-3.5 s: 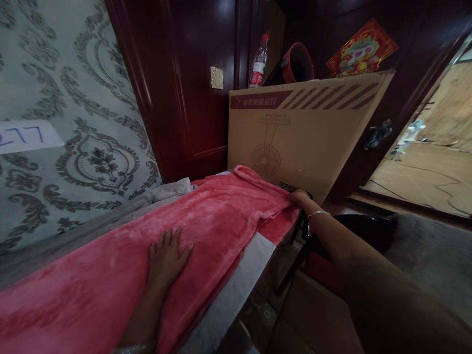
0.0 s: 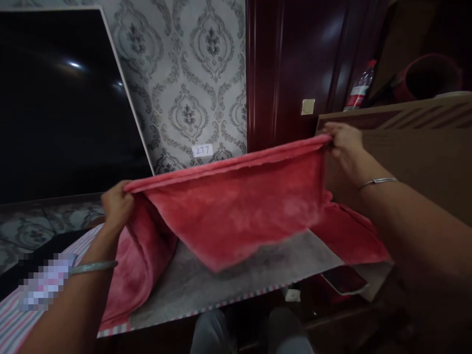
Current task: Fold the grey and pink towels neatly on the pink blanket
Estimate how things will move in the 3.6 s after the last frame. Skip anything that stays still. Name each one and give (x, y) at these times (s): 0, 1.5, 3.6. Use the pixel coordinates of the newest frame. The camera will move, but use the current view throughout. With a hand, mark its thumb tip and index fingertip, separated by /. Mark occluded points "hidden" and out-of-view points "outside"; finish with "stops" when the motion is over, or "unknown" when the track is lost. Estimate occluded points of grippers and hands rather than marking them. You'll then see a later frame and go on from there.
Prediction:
pink plush towel: (225, 202) (228, 239) (241, 239)
left hand: (130, 195)/(138, 184) (176, 286)/(190, 260) (234, 249)/(231, 234)
right hand: (326, 137)/(324, 127) (330, 237)/(333, 240) (332, 247)/(333, 245)

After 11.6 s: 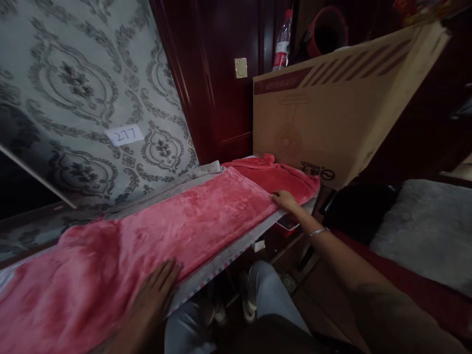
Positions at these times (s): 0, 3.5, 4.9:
pink plush towel: (173, 226) (244, 197) (193, 231)
right hand: (272, 197)/(270, 197) (304, 171)/(306, 172) (194, 267)/(186, 265)

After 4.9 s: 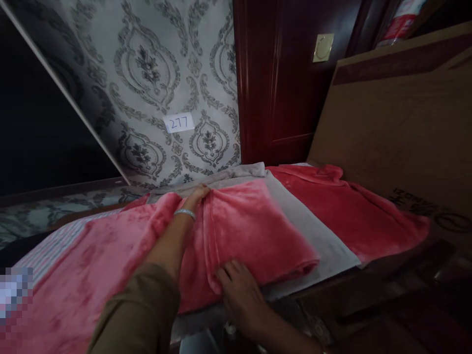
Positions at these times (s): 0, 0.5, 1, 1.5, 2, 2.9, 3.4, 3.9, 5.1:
pink plush towel: (225, 236) (222, 239) (221, 241) (218, 238) (216, 237) (218, 241) (215, 241) (213, 247) (211, 246)
left hand: (214, 187)/(211, 185) (213, 192)/(210, 195) (215, 208)/(207, 208) (212, 209)/(208, 206) (217, 238)/(204, 220) (212, 247)/(201, 229) (207, 275)/(205, 236) (202, 276)/(199, 269) (200, 302)/(203, 301)
right hand: (222, 285)/(213, 278) (226, 289)/(213, 284) (222, 293)/(213, 290) (214, 295)/(206, 288) (304, 270)/(313, 243) (310, 266)/(303, 239) (308, 272)/(293, 248) (313, 275)/(299, 253) (220, 283)/(210, 264)

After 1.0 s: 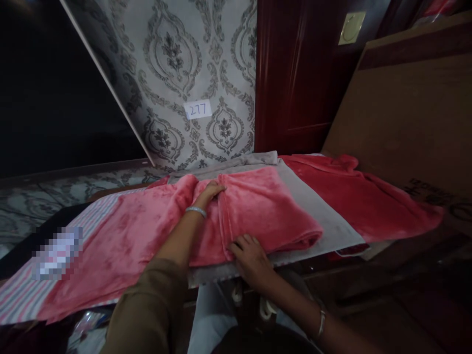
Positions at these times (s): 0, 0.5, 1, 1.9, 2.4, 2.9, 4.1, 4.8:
left hand: (229, 189)/(222, 189) (226, 190)/(222, 187) (232, 213)/(220, 199) (228, 220)/(217, 206) (223, 241)/(222, 211) (219, 241)/(217, 235) (219, 258)/(221, 258) (226, 183)/(220, 176)
right hand: (236, 256)/(228, 253) (229, 255)/(223, 250) (310, 240)/(320, 218) (315, 241)/(310, 218) (313, 246)/(301, 225) (318, 247)/(306, 229) (235, 246)/(227, 232) (228, 255)/(219, 236)

